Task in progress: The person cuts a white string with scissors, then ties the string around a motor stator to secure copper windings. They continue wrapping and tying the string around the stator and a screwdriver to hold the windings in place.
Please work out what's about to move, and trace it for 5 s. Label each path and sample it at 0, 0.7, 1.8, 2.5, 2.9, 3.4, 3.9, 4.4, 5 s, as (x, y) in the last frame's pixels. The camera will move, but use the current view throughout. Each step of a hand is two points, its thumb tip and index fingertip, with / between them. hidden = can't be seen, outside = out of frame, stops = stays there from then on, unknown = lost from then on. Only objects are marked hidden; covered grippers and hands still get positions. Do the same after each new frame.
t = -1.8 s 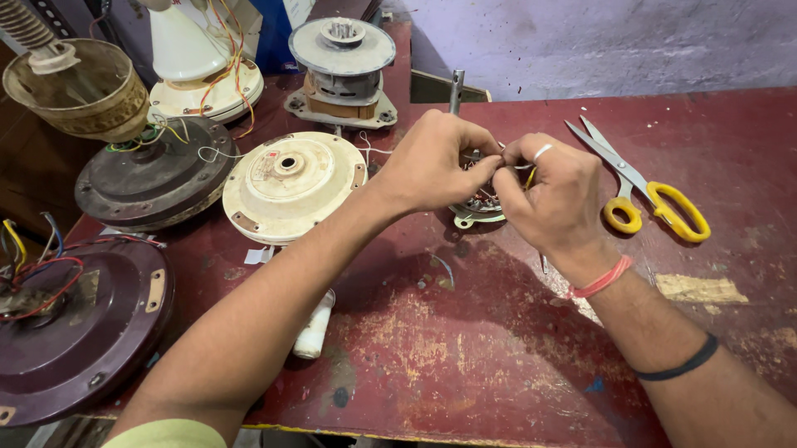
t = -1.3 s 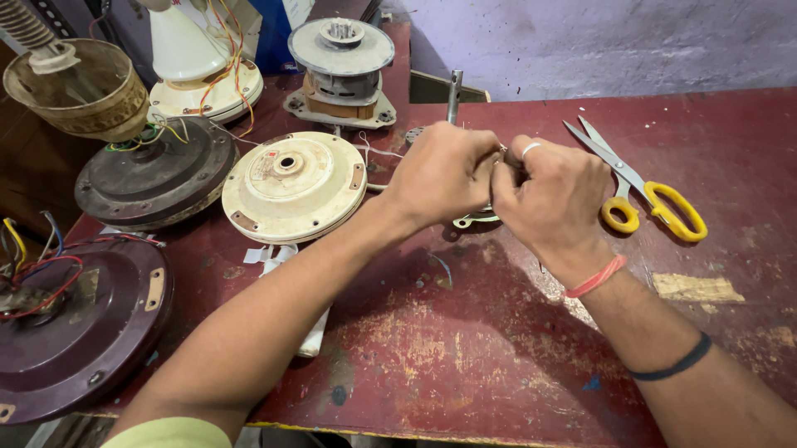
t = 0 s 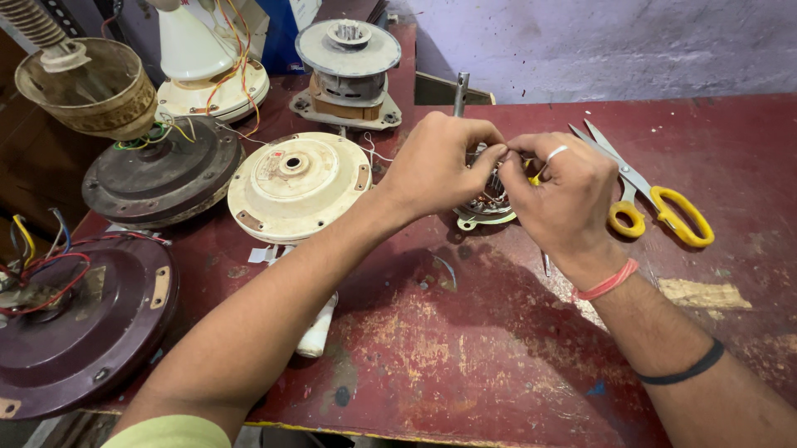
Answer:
white string: (507, 152) (504, 156) (507, 145) (522, 130) (457, 121) (372, 75) (215, 163) (187, 231) (389, 206)
left hand: (502, 151)/(501, 144) (494, 160)/(503, 153) (490, 145)/(491, 143) (468, 132)/(499, 101) (391, 78)/(384, 87) outside (22, 51)/(41, 104) outside outside
right hand: (509, 151)/(515, 146) (511, 159)/(518, 153) (526, 138)/(525, 134) (592, 122)/(579, 127) (542, 152)/(533, 155) (525, 169)/(523, 167) (581, 125)/(574, 115) (681, 103)/(670, 96) (628, 129)/(627, 119)

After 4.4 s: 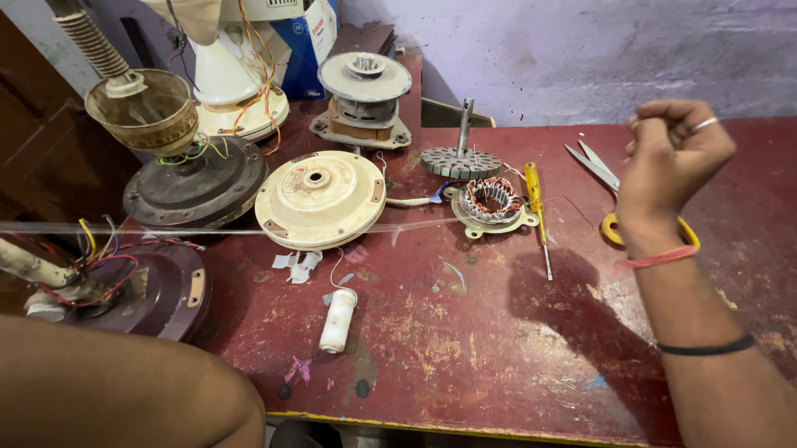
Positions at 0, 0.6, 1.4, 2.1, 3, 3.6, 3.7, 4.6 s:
white string: (237, 231) (409, 203) (541, 173) (562, 161) (577, 154) (559, 149) (541, 148) (509, 172)
left hand: (43, 90)/(85, 120) outside (529, 184)/(547, 178) (535, 172)/(542, 176) (495, 162)/(509, 152) (476, 164)/(482, 131) (499, 152)/(509, 103) (536, 161)/(536, 169)
right hand: (651, 120)/(640, 113) (608, 143)/(607, 134) (557, 170)/(563, 161) (592, 150)/(591, 153) (680, 131)/(684, 124) (637, 132)/(647, 118) (595, 144)/(603, 131) (611, 131)/(613, 120)

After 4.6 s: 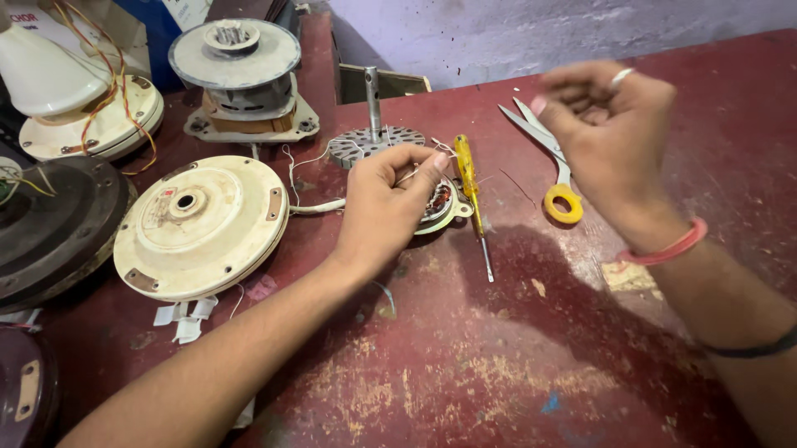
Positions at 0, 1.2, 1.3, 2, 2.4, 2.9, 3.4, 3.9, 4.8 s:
white string: (413, 172) (468, 175) (469, 173) (452, 159) (466, 176) (460, 180) (450, 152) (434, 169) (401, 132)
left hand: (445, 155)/(450, 162) (459, 184)/(461, 196) (453, 189)/(458, 201) (450, 170)/(462, 157) (453, 185)/(467, 179) (449, 179)/(460, 181) (447, 176)/(453, 184) (438, 183)/(426, 202) (407, 139)/(414, 147)
right hand: (540, 99)/(540, 84) (472, 172)/(474, 154) (475, 168)/(478, 158) (462, 199)/(466, 187) (478, 188)/(482, 185) (513, 156)/(505, 150) (532, 194)/(539, 194) (545, 193)/(544, 193) (528, 208)/(545, 200)

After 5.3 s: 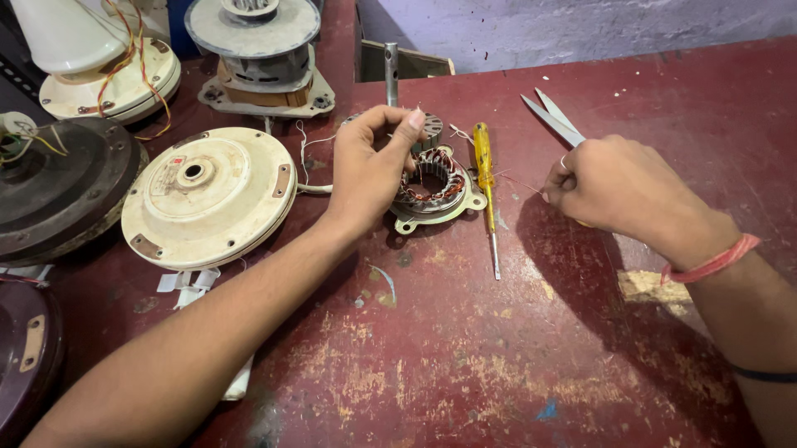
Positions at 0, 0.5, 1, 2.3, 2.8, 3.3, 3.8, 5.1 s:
white string: (417, 115) (414, 118) (433, 118) (448, 133) (448, 124) (473, 164) (480, 156) (486, 147)
thin copper wire piece: (524, 184) (516, 175) (512, 172) (466, 179) (468, 167) (473, 174) (475, 168) (479, 150)
left hand: (419, 118)/(424, 133) (415, 113)/(419, 129) (432, 130)/(439, 132) (463, 149)/(466, 160) (442, 136)/(452, 162) (468, 157)/(464, 198) (463, 175)/(461, 191) (482, 178)/(496, 140)
right hand: (561, 194)/(564, 195) (536, 206)/(561, 199) (541, 175)/(545, 188) (470, 194)/(464, 186) (483, 180)/(477, 174) (481, 182)/(471, 178) (487, 180)/(475, 172) (498, 172)/(485, 175)

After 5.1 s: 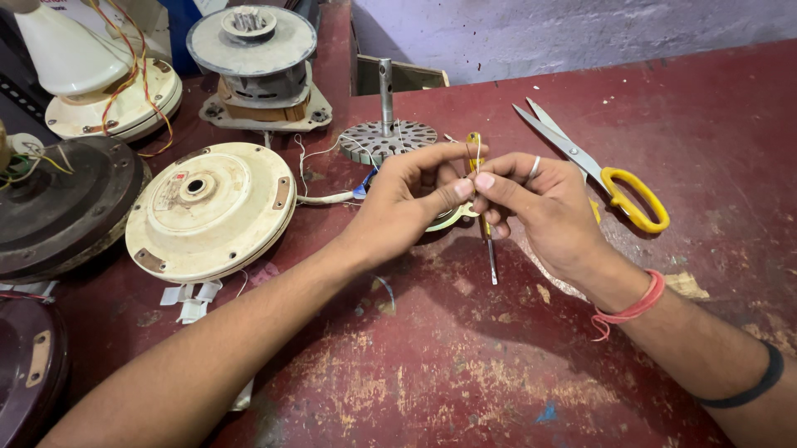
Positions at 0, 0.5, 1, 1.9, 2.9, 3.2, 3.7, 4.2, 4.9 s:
white string: (477, 156) (485, 166) (482, 169) (472, 181) (468, 202) (467, 215) (464, 209) (461, 224) (467, 214)
thin copper wire piece: (470, 159) (470, 165) (464, 163) (465, 170) (460, 166) (483, 188) (484, 185) (483, 194) (478, 184)
left hand: (474, 186)/(487, 149) (468, 175)/(487, 163) (468, 173)/(479, 171) (467, 173)/(473, 178) (466, 177)/(460, 201) (475, 189)/(468, 210) (471, 182)/(466, 203) (470, 201)/(457, 212) (472, 190)/(467, 206)
right hand: (489, 180)/(477, 182) (485, 184)/(473, 189) (472, 192)/(459, 190) (479, 196)/(466, 195) (488, 193)/(480, 198) (492, 201)/(495, 206) (494, 203)/(497, 207) (499, 199)/(511, 199) (491, 185)/(483, 181)

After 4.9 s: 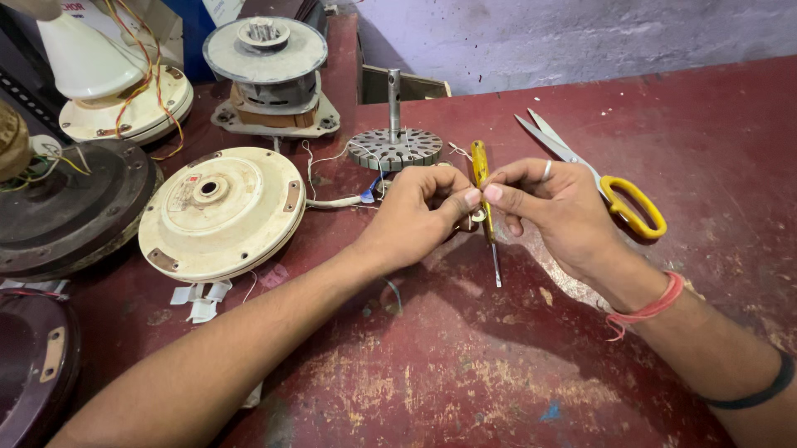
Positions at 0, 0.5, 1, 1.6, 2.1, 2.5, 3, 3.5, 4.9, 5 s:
white string: (472, 219) (468, 238) (471, 234) (364, 210) (366, 209) (362, 209) (365, 209) (474, 222) (373, 207) (372, 207)
thin copper wire piece: (483, 190) (488, 209) (490, 209) (498, 206) (494, 195) (492, 188) (494, 182) (495, 175) (490, 193) (498, 179)
left hand: (477, 196)/(472, 212) (486, 218)/(471, 234) (484, 216)/(473, 231) (483, 227)/(488, 209) (490, 210)/(483, 215) (486, 211)/(483, 197) (475, 208)/(464, 231) (484, 199)/(485, 211) (487, 206)/(484, 208) (479, 205)/(482, 206)
right hand: (496, 191)/(488, 188) (557, 157)/(550, 139) (499, 220)/(495, 205) (505, 216)/(508, 208) (508, 196)/(502, 188) (506, 184)/(503, 184) (501, 189)/(503, 185) (521, 177)/(512, 168) (591, 122)/(589, 123) (613, 102)/(614, 104)

